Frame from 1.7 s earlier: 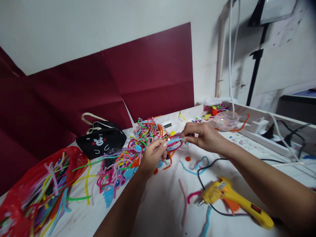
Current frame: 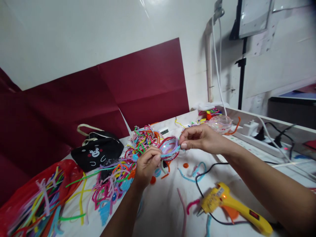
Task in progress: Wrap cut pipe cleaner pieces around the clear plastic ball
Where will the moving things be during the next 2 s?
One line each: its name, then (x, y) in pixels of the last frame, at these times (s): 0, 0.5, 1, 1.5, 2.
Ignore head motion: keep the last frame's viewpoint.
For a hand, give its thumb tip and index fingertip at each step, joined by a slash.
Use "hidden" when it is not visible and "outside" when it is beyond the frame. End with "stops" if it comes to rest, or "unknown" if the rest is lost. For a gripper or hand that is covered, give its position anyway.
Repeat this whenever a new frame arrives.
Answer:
clear plastic ball wrapped with pipe cleaners: (169, 149) (170, 150) (173, 156) (175, 159) (173, 159)
left hand: (160, 155)/(162, 162) (163, 155)/(163, 163) (163, 159)/(165, 164) (166, 158)/(166, 165) (162, 155)/(167, 161)
right hand: (177, 151)/(181, 148) (175, 153)/(181, 144) (180, 155)/(181, 150) (182, 157)/(184, 154) (180, 155)/(183, 152)

